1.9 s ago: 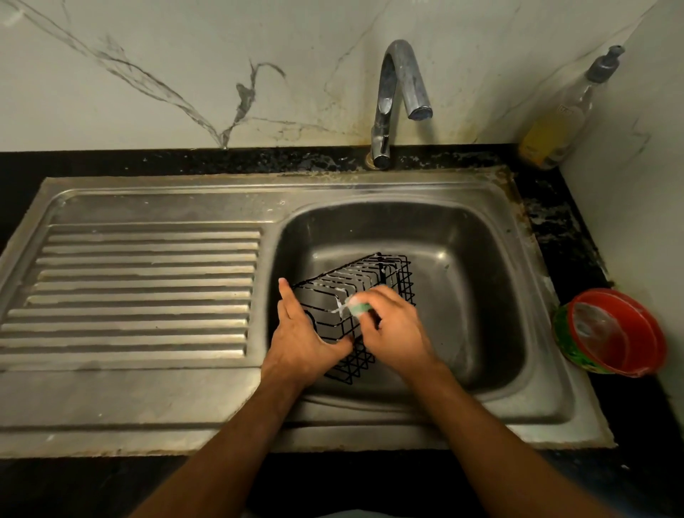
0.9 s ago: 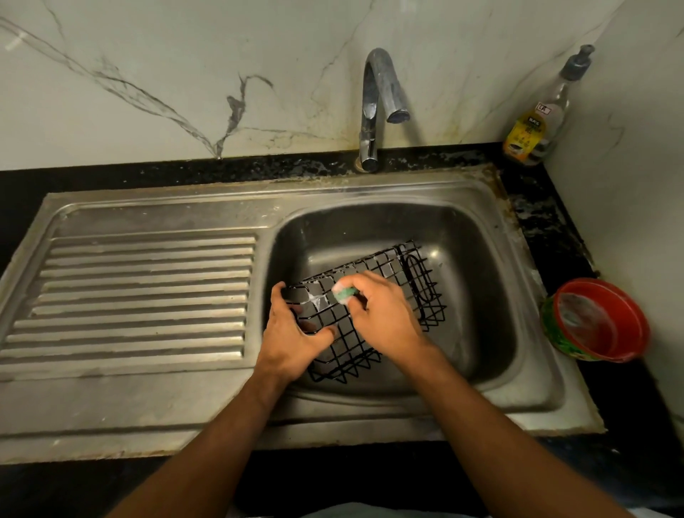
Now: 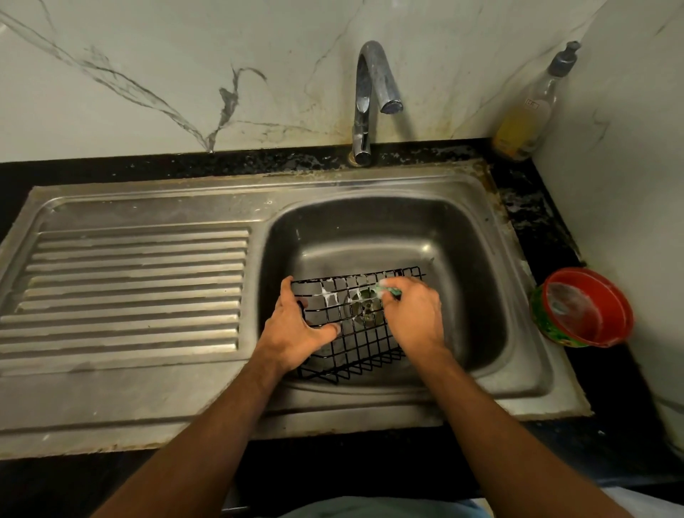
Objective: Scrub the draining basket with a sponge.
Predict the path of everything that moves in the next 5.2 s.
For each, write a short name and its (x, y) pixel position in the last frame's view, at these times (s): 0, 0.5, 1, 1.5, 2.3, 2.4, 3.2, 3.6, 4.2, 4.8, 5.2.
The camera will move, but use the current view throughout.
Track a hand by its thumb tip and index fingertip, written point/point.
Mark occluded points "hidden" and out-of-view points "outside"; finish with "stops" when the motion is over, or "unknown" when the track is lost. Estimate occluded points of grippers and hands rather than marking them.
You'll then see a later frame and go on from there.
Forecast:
small green sponge: (389, 290) (411, 288) (371, 292) (384, 292) (326, 312) (354, 306) (369, 302) (387, 298) (395, 298) (413, 293) (385, 302)
left hand: (341, 327)/(291, 274) (342, 326)/(289, 274) (344, 327)/(289, 276) (342, 326)/(291, 273) (304, 293)/(291, 273) (305, 305)/(291, 273) (306, 307)/(291, 270) (305, 306)/(288, 271) (303, 312)/(286, 271) (301, 310)/(285, 273) (302, 304)/(285, 271)
right hand: (381, 289)/(378, 280) (410, 286)/(405, 274) (382, 289)/(372, 284) (383, 288)/(377, 281) (341, 317)/(323, 309) (372, 310)/(354, 301) (365, 309)/(356, 298) (385, 302)/(375, 286) (387, 303)/(380, 290) (411, 298)/(401, 291) (393, 301)/(383, 292)

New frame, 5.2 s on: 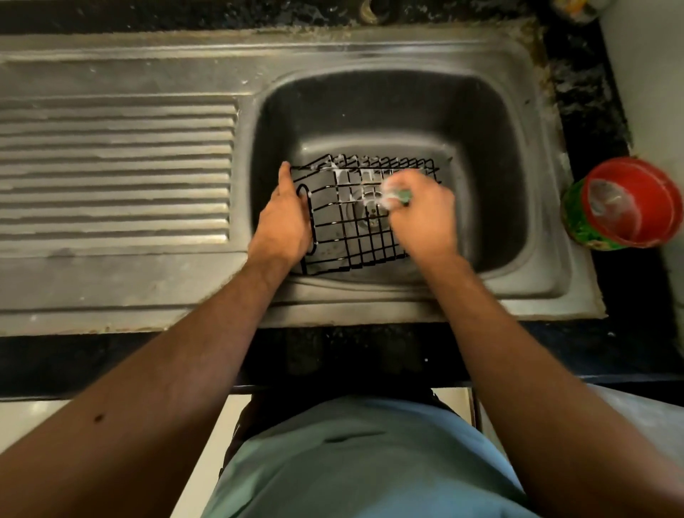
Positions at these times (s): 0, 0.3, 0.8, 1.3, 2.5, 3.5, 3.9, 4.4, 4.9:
small green sponge: (394, 197) (423, 199) (360, 213) (406, 203) (351, 226) (436, 209) (367, 239) (353, 242) (425, 224)
left hand: (300, 196)/(281, 157) (303, 187)/(282, 157) (299, 192)/(282, 156) (295, 209)/(278, 157) (295, 230)/(279, 161) (303, 185)/(282, 159) (297, 210)/(278, 157) (301, 186)/(281, 162) (304, 186)/(282, 162)
right hand: (404, 195)/(393, 184) (424, 199)/(420, 192) (377, 217)/(360, 204) (412, 206)/(401, 203) (363, 234)/(343, 223) (442, 209)/(435, 208) (378, 250)/(358, 242) (372, 245)/(351, 240) (434, 225)/(419, 230)

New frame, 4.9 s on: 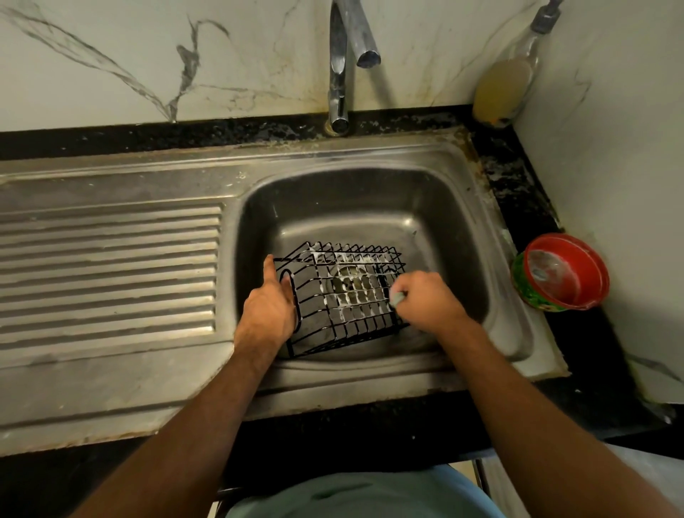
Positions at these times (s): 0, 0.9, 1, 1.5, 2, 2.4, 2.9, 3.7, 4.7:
black wire draining basket: (342, 297) (346, 299) (345, 298) (347, 297) (336, 299) (331, 299) (317, 300) (364, 298) (367, 288)
small green sponge: (398, 299) (364, 316) (395, 311) (317, 288) (306, 297) (300, 275) (291, 283) (331, 247) (363, 298)
left hand: (285, 274)/(264, 253) (284, 278)/(268, 260) (284, 277)/(267, 259) (288, 270)/(280, 266) (281, 268)/(277, 256) (278, 266)/(276, 259) (277, 267)/(279, 279) (314, 260)/(323, 278) (322, 254)/(335, 266)
right hand: (406, 300)/(393, 305) (378, 324)/(364, 322) (402, 319)/(390, 316) (321, 284)/(312, 281) (319, 304)/(295, 289) (313, 293)/(295, 271) (300, 284)/(288, 267) (347, 259)/(324, 242) (370, 321)/(357, 304)

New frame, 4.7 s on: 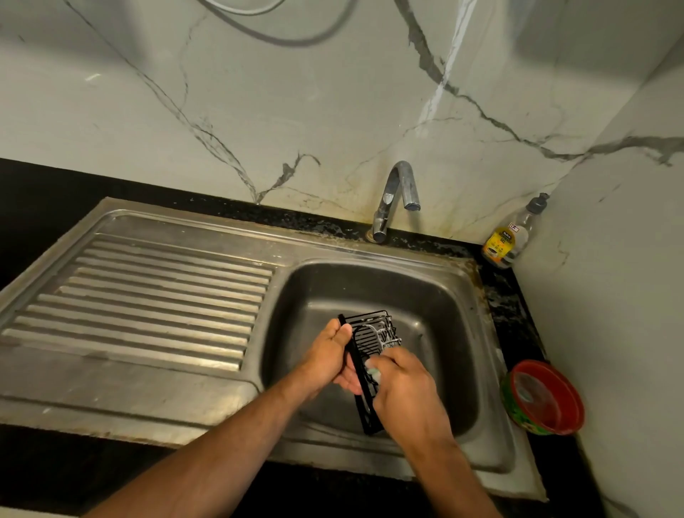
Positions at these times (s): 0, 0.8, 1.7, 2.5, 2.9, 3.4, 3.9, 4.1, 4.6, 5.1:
black wire draining basket: (376, 365) (377, 372) (373, 365) (370, 357) (352, 356) (345, 357) (353, 368) (354, 365) (349, 364) (344, 363)
small green sponge: (373, 371) (359, 339) (374, 383) (413, 351) (386, 341) (368, 344) (359, 359) (363, 346) (358, 349) (349, 347)
left hand: (347, 327)/(354, 340) (345, 333)/(357, 343) (347, 325)/(348, 337) (335, 313)/(341, 324) (304, 307)/(311, 317) (307, 303)/(298, 304) (334, 345)/(301, 323) (341, 368)/(300, 329) (335, 358)/(305, 348) (333, 359)/(293, 334)
right hand: (375, 392)/(367, 374) (366, 338)/(356, 332) (382, 389)/(369, 377) (423, 356)/(410, 339) (392, 350)/(380, 332) (369, 340)/(364, 331) (358, 353)/(352, 344) (363, 339)/(358, 332) (359, 351)/(349, 337) (350, 352)/(345, 338)

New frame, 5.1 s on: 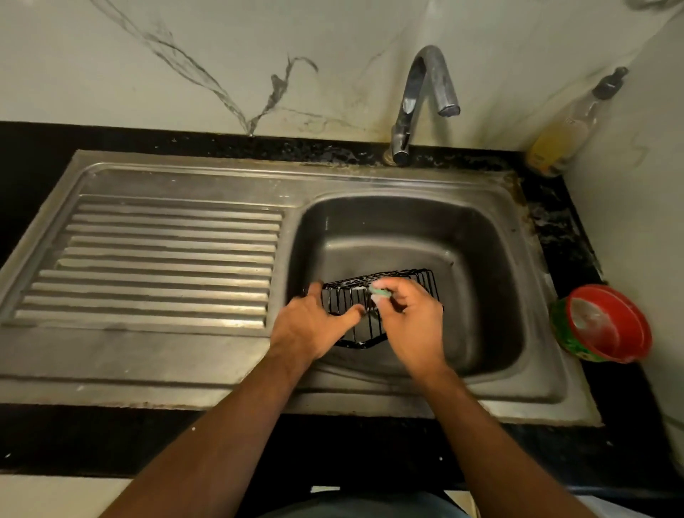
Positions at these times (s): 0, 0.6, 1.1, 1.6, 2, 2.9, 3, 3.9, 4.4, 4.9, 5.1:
small green sponge: (379, 293) (364, 306) (402, 282) (387, 290) (371, 303) (359, 323) (352, 332) (371, 281) (357, 293) (370, 302) (377, 313)
left hand: (362, 306)/(315, 282) (333, 313)/(318, 309) (332, 311)/(319, 298) (331, 312)/(318, 301) (329, 312)/(316, 308) (327, 313)/(312, 314) stops
right hand: (381, 298)/(374, 283) (365, 307)/(354, 301) (400, 284)/(395, 270) (395, 288)/(384, 283) (369, 296)/(361, 292) (365, 324)/(350, 321) (363, 329)/(349, 327) (373, 289)/(368, 278) (360, 295)/(352, 291) (374, 304)/(366, 306) (376, 303)/(371, 301)

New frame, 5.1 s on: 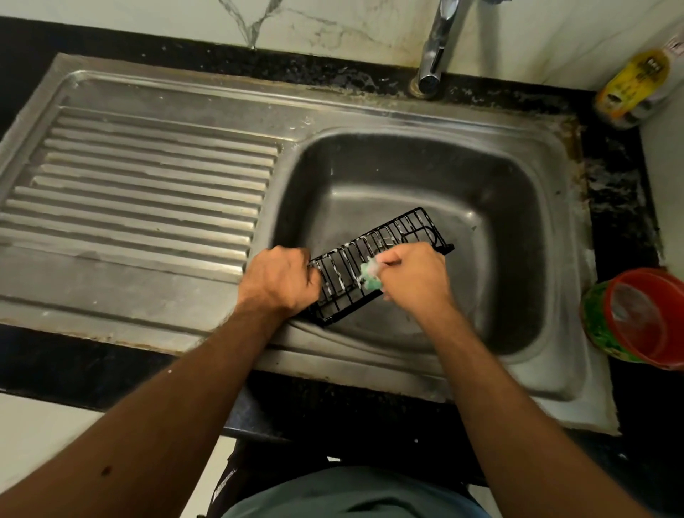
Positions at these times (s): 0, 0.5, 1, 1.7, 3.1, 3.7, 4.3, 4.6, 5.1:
black wire draining basket: (373, 265) (371, 265) (370, 264) (371, 264) (374, 266) (376, 267) (384, 246) (388, 236) (364, 253)
small green sponge: (371, 273) (393, 254) (404, 240) (421, 226) (423, 239) (437, 237) (445, 204) (418, 195) (364, 256)
left hand: (313, 263)/(300, 267) (309, 264)/(300, 265) (311, 264)/(300, 267) (309, 265)/(301, 267) (312, 262)/(306, 264) (311, 262)/(305, 262) (318, 269)/(327, 241) (329, 285)/(337, 250) (352, 285)/(340, 237)
right hand: (371, 261)/(365, 258) (399, 254)/(382, 247) (413, 247)/(398, 236) (426, 226)/(415, 222) (423, 245)/(420, 241) (427, 241)/(436, 221) (456, 213)/(453, 194) (418, 218)/(415, 208) (370, 280)/(358, 269)

